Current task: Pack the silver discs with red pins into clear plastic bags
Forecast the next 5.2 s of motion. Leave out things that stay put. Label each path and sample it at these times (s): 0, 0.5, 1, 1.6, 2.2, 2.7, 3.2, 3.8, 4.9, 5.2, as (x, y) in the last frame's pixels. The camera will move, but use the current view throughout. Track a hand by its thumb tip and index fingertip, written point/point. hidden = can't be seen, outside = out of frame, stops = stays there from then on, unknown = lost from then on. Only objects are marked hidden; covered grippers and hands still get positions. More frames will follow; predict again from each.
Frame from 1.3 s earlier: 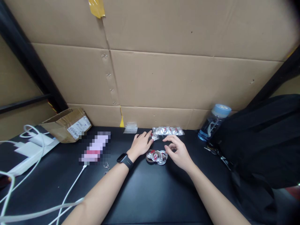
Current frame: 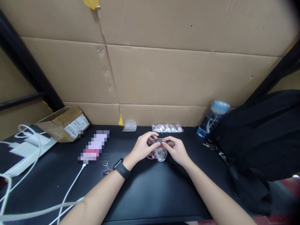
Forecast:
clear plastic bag: (157, 141) (162, 142) (162, 138) (161, 143) (162, 135) (134, 127) (131, 125) (131, 123) (129, 125) (129, 125)
silver disc with red pin: (158, 144) (162, 144) (158, 180) stops
left hand: (159, 143)/(159, 138) (158, 142)/(158, 141) (157, 139)/(155, 136) (158, 145)/(160, 133) (161, 152)/(166, 147) (133, 132)/(135, 133) (130, 131)/(132, 129) (134, 133)/(134, 129) (132, 134)/(131, 126) (133, 137)/(132, 128)
right hand: (162, 143)/(162, 142) (166, 139)/(165, 141) (166, 138)/(167, 134) (169, 138)/(171, 136) (165, 142)/(166, 129) (159, 198)/(147, 178) (160, 195)/(150, 179) (158, 190)/(155, 182) (159, 179)/(155, 175) (164, 144)/(161, 142)

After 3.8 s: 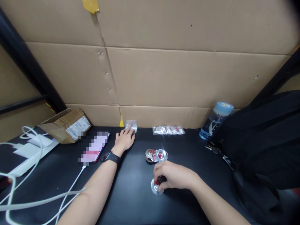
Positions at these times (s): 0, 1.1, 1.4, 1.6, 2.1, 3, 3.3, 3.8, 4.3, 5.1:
clear plastic bag: (157, 130) (157, 130) (157, 130) (157, 130) (152, 131) (155, 146) (157, 147) (154, 146) (153, 146) (154, 140)
silver disc with red pin: (157, 130) (157, 130) (157, 130) (157, 130) (153, 131) (155, 147) (157, 149) (154, 147) (153, 149) (140, 157)
left hand: (134, 134)/(134, 130) (132, 136)/(132, 128) (133, 139)/(133, 130) (134, 140)/(133, 130) (139, 143)/(138, 138) (155, 149)/(156, 146) (155, 149)/(157, 149) (155, 150)/(158, 147) (153, 153)/(155, 151) (152, 141)/(156, 145)
right hand: (158, 195)/(155, 186) (158, 185)/(155, 180) (165, 146)/(161, 144) (162, 138)/(157, 132) (154, 130)/(153, 131) (157, 143)/(156, 139) (157, 143)/(155, 138) (157, 141)/(154, 137) (156, 141)/(153, 137) (156, 142)/(158, 131)

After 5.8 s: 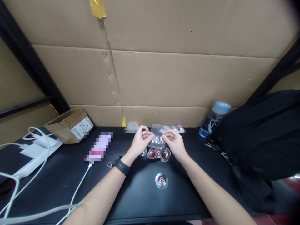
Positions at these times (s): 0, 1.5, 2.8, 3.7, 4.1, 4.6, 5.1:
clear plastic bag: (158, 135) (157, 133) (133, 126) stops
left hand: (155, 135)/(149, 132) (155, 143)/(158, 142) (130, 129)/(132, 128) (135, 128)/(136, 127) (134, 129)/(137, 122) (134, 130)/(138, 125) (136, 129)/(137, 127)
right hand: (162, 136)/(165, 134) (162, 139)/(162, 127) (164, 140)/(160, 134) (163, 143)/(159, 136) (166, 140)/(162, 134) (173, 134)/(170, 130) (170, 138)/(163, 131)

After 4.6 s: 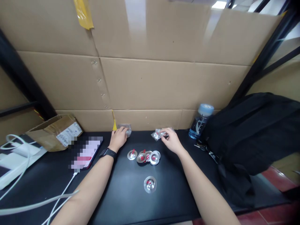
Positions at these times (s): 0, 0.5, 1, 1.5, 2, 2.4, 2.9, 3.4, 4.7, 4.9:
clear plastic bag: (157, 134) (156, 136) (156, 140) (148, 144) (145, 147) (142, 151) (142, 150) (142, 143) (124, 140) (121, 137)
silver disc with red pin: (157, 134) (156, 136) (157, 140) (150, 143) (145, 146) (144, 150) (143, 150) (150, 172) stops
left hand: (125, 134)/(129, 130) (126, 134)/(128, 132) (135, 144)/(136, 142) (140, 140)/(139, 135) (143, 146)/(144, 142) (143, 150)/(146, 145) (141, 143)/(142, 142) (140, 142)/(134, 139) (127, 140)/(131, 141) (120, 139)/(124, 138)
right hand: (162, 137)/(159, 133) (160, 142)/(154, 135) (158, 142)/(157, 140) (150, 144)/(151, 141) (145, 145)/(145, 144) (145, 145)/(146, 145) (145, 146)/(146, 143) (149, 142)/(154, 137) (149, 145)/(147, 137) (151, 144)/(149, 137)

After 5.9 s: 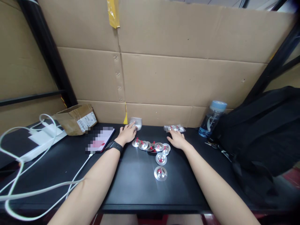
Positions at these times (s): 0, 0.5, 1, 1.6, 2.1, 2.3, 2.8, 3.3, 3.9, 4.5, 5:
clear plastic bag: (168, 128) (168, 128) (165, 130) (163, 133) (158, 134) (158, 136) (159, 135) (157, 132) (154, 131) (155, 134) (158, 132)
silver disc with red pin: (169, 128) (168, 128) (165, 130) (164, 133) (158, 135) (159, 136) (159, 136) (158, 138) hidden hidden hidden
left hand: (135, 131)/(138, 129) (135, 131)/(138, 126) (135, 131)/(138, 124) (138, 133)/(141, 128) (152, 130)/(153, 126) (158, 143)/(159, 134) (156, 136)/(157, 137) (155, 132)/(156, 132) (154, 131)/(151, 132) (156, 137)/(154, 119) (160, 140)/(160, 131)
right hand: (168, 137)/(168, 133) (168, 137)/(166, 133) (167, 136)/(165, 130) (167, 136)/(163, 132) (165, 129)/(162, 127) (161, 132)/(158, 132) (163, 129)/(160, 128) (162, 130)/(165, 125) (164, 130)/(166, 126) (162, 137)/(162, 120) (162, 135)/(164, 124)

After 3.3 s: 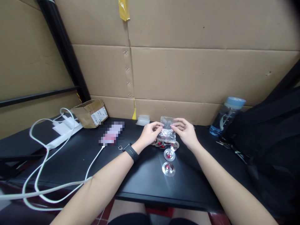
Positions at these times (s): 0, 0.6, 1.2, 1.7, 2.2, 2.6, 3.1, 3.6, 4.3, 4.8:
clear plastic bag: (167, 128) (165, 126) (165, 129) (168, 128) (157, 122) (145, 119) stops
clear plastic bag: (187, 125) (187, 125) (187, 125) (187, 125) (187, 125) (187, 125) (187, 125) (187, 125) (184, 130) (181, 132)
silver disc with red pin: (188, 125) (188, 125) (188, 125) (188, 125) (188, 125) (188, 125) (188, 125) (187, 127) (185, 130) (181, 133)
left hand: (164, 128)/(165, 128) (163, 127)/(160, 128) (165, 132)/(163, 115) (169, 136)/(169, 127) (156, 128)/(159, 129) (143, 124)/(146, 124) (144, 127)/(148, 123) (144, 126)/(147, 120) (145, 126)/(147, 122) (147, 126)/(149, 125)
right hand: (172, 126)/(174, 121) (173, 127)/(175, 122) (171, 133)/(171, 116) (171, 131)/(173, 120) (170, 128)/(172, 120) (176, 126)/(178, 120) (176, 132)/(174, 130) (180, 132)/(179, 126) (183, 135)/(182, 127) (182, 126)/(181, 131)

